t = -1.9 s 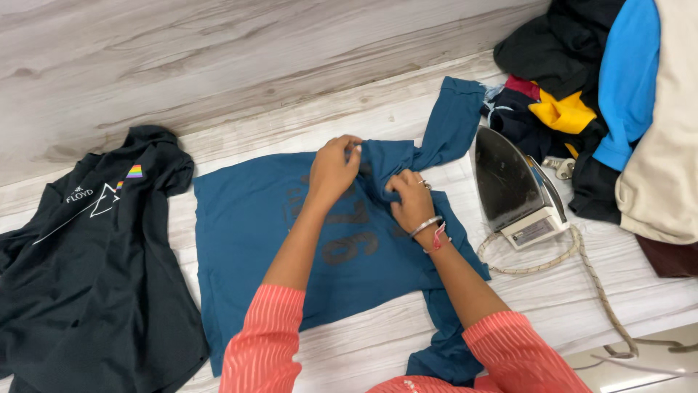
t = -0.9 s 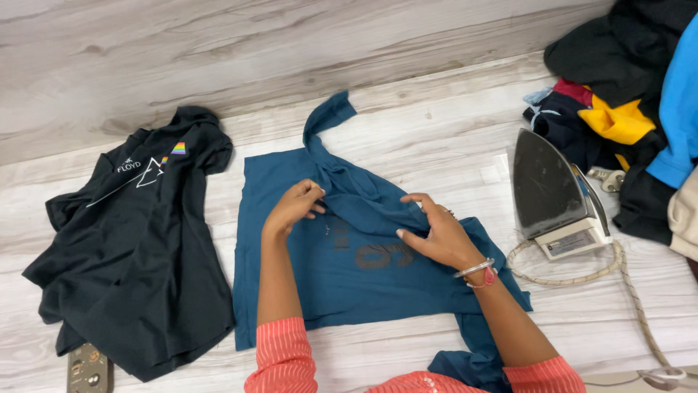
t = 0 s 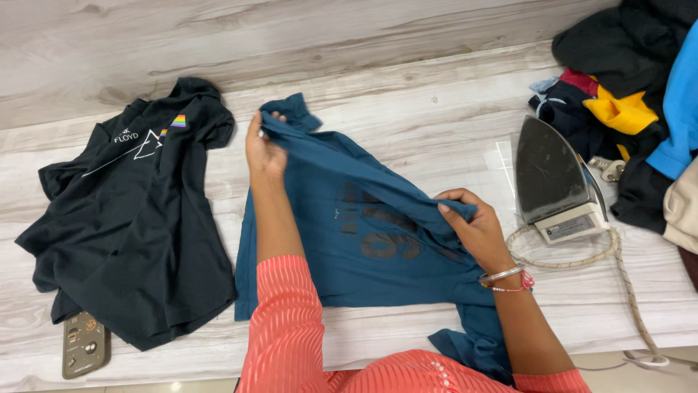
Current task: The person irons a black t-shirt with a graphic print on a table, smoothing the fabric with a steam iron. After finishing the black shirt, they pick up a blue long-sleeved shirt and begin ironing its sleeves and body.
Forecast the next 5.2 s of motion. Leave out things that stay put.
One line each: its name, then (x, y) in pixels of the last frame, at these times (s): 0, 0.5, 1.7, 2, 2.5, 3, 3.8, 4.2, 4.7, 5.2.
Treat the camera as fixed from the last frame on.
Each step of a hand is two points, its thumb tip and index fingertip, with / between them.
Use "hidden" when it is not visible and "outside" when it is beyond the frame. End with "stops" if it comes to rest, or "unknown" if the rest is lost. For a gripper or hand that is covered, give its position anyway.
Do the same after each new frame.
teal long-sleeved shirt: (360, 229) (367, 235) (361, 233) (342, 242) (353, 253) (364, 252) (363, 261) (360, 264) (365, 255) (349, 254)
corded clothes iron: (557, 181) (557, 181) (557, 181) (557, 181) (557, 181) (557, 181) (557, 181) (557, 181) (511, 172) (371, 162)
left hand: (255, 113)/(265, 111) (240, 162)/(237, 146) (342, 139)/(337, 115) (262, 173)/(255, 155) (342, 124)/(340, 120) (382, 102)/(367, 84) (390, 111)/(379, 90) (422, 228)/(410, 187) (437, 251)/(441, 243) (426, 265)/(430, 259)
right hand: (440, 208)/(436, 201) (476, 187)/(472, 187) (427, 204)/(426, 180) (389, 204)/(397, 184) (419, 212)/(443, 183) (415, 239)/(446, 189) (421, 248)/(438, 198) (602, 176)/(600, 179) (522, 159)/(545, 128) (381, 147)/(372, 121)

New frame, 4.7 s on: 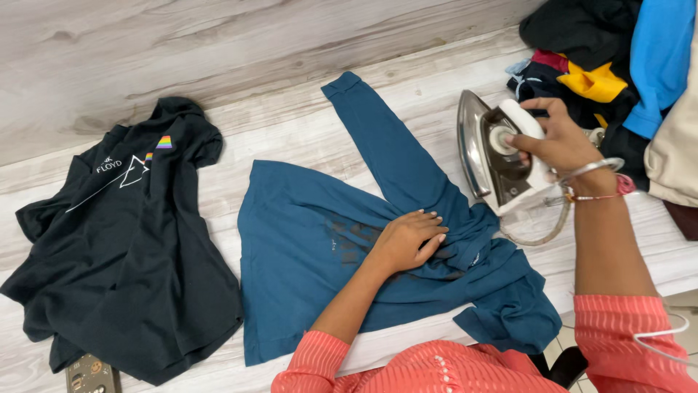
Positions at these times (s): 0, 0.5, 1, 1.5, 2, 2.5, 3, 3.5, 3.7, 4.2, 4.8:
teal long-sleeved shirt: (371, 251) (355, 253) (351, 259) (347, 268) (357, 270) (352, 271) (356, 272) (353, 260) (352, 267) (359, 268) (368, 271)
corded clothes iron: (504, 153) (370, 158) (368, 122) (370, 153) (376, 130) (359, 136) (362, 120) (507, 125) (531, 138) (536, 143) (534, 164)
left hand: (441, 239)/(444, 230) (432, 253)/(435, 247) (424, 244)/(431, 236) (406, 247)/(405, 230) (400, 213)/(399, 186) (393, 218)/(395, 194) (387, 217)/(389, 192) (393, 200)/(390, 177) (395, 199)/(378, 172) (384, 194)/(378, 185) (406, 208)/(400, 171)
right hand: (510, 141)/(528, 110) (374, 144)/(362, 119) (371, 98)/(359, 81) (378, 142)/(360, 128) (382, 112)/(371, 88) (365, 127)/(348, 111) (368, 108)/(356, 87) (525, 100)/(523, 80) (553, 111)/(548, 95) (560, 134)/(564, 131) (426, 243)/(419, 178)

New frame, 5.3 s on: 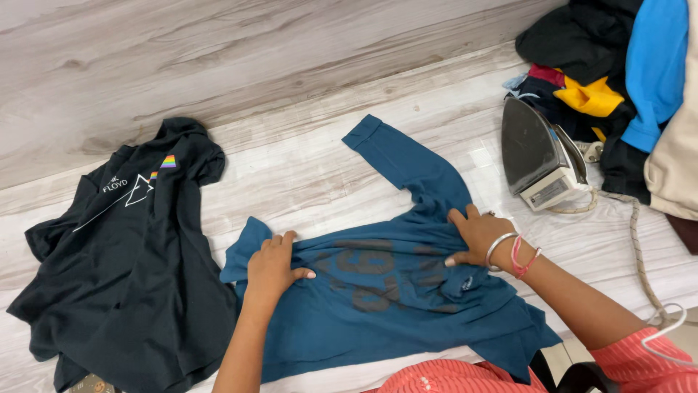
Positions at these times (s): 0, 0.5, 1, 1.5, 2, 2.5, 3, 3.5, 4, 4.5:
teal long-sleeved shirt: (376, 284) (360, 103) (327, 101) (373, 232) (336, 50) (348, 198) (359, 225) (348, 186) (339, 147) (331, 141)
left hand: (310, 279)/(293, 237) (216, 132)/(193, 119) (183, 120)/(169, 103) (291, 266)/(288, 242) (233, 113)/(201, 76) (245, 260)/(243, 243) (287, 234)/(280, 221) (279, 185)/(267, 168) (273, 151)/(261, 136) (353, 168)/(349, 158)
right hand: (449, 257)/(457, 222) (480, 47)/(491, 35) unknown

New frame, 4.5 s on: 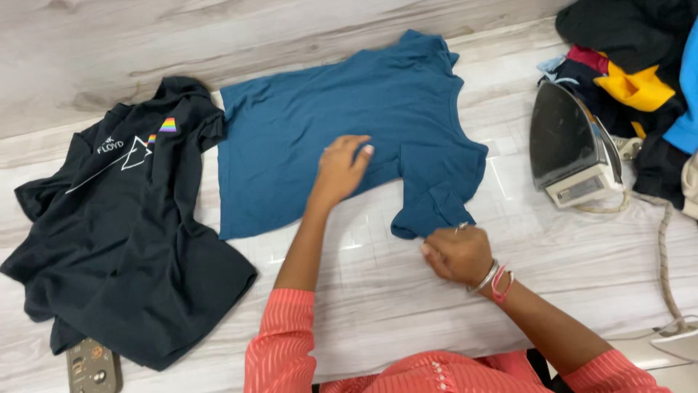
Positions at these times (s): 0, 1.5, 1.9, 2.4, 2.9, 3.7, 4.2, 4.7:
teal long-sleeved shirt: (349, 126) (360, 106) (371, 100) (372, 95) (362, 104) (368, 103) stops
corded clothes iron: (574, 145) (574, 145) (574, 145) (574, 145) (574, 145) (555, 149) (471, 214) (453, 185)
left hand: (368, 153)/(364, 141) (440, 205)/(437, 167) (452, 293)/(448, 275) (437, 213)/(431, 182) (433, 196)/(425, 165) (428, 227)/(424, 199) (404, 217)/(391, 181) (416, 222)/(390, 180)
right hand: (421, 239)/(426, 242) (428, 95)/(433, 77) (434, 107)/(438, 98) (429, 125)/(439, 100) (427, 107)/(435, 92) (575, 159)/(578, 149) (469, 201)/(472, 155) (445, 157)/(432, 138)

